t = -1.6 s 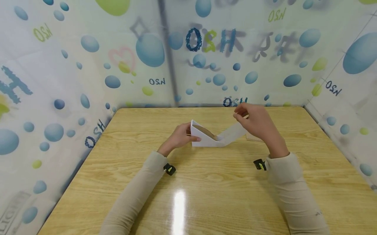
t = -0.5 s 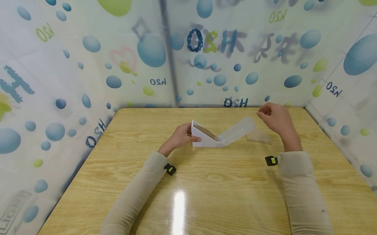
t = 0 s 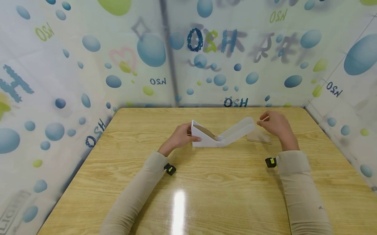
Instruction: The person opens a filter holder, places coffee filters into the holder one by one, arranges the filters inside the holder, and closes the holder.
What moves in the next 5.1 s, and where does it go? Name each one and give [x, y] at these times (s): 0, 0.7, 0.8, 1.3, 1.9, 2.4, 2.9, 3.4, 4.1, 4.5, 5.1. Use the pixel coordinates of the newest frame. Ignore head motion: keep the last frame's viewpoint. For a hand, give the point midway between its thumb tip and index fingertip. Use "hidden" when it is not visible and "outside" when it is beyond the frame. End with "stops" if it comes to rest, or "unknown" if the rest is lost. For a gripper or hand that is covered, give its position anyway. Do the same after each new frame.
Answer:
brown paper coffee filter: [258, 136] [258, 136] [255, 137] [255, 136] [255, 136] [255, 136] [256, 135] [257, 134] [260, 128] [260, 125] [261, 116]
right hand: [256, 121] [258, 131] [258, 132] [260, 135] [260, 136] [259, 134] [260, 134] [264, 130] [268, 123] [267, 120] [269, 117]

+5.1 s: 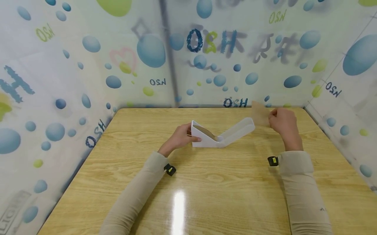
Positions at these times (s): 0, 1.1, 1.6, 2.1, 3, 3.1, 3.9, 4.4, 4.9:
brown paper coffee filter: [260, 116] [259, 106] [255, 105] [252, 105] [250, 105] [249, 105] [247, 105] [245, 106] [240, 107]
right hand: [268, 117] [268, 107] [264, 106] [261, 106] [259, 107] [258, 107] [256, 107] [254, 107] [249, 108]

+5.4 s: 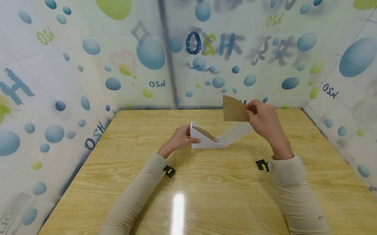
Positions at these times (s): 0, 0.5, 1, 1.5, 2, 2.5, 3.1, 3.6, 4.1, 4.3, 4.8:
brown paper coffee filter: [234, 110] [231, 111] [229, 111] [228, 112] [226, 113] [223, 115] [219, 118] [215, 120] [212, 122] [211, 123] [210, 124]
right hand: [242, 111] [239, 112] [238, 112] [237, 113] [234, 113] [232, 114] [227, 117] [223, 120] [220, 122] [219, 122] [217, 124]

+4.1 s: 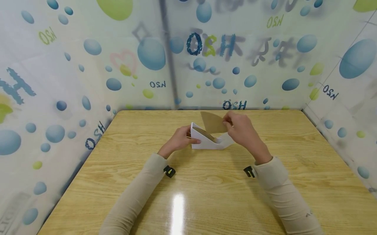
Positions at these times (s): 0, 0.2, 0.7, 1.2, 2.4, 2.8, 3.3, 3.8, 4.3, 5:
brown paper coffee filter: [213, 123] [212, 124] [210, 125] [209, 126] [205, 129] [204, 130] stops
right hand: [221, 122] [220, 123] [218, 125] [216, 126] [211, 130] [210, 131] [209, 132] stops

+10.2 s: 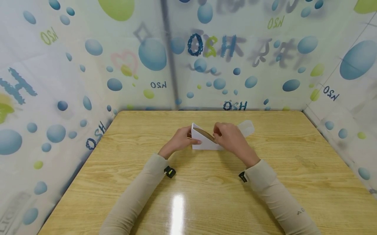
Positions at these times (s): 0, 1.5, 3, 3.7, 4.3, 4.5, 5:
right hand: [211, 135] [241, 118] [246, 128] stops

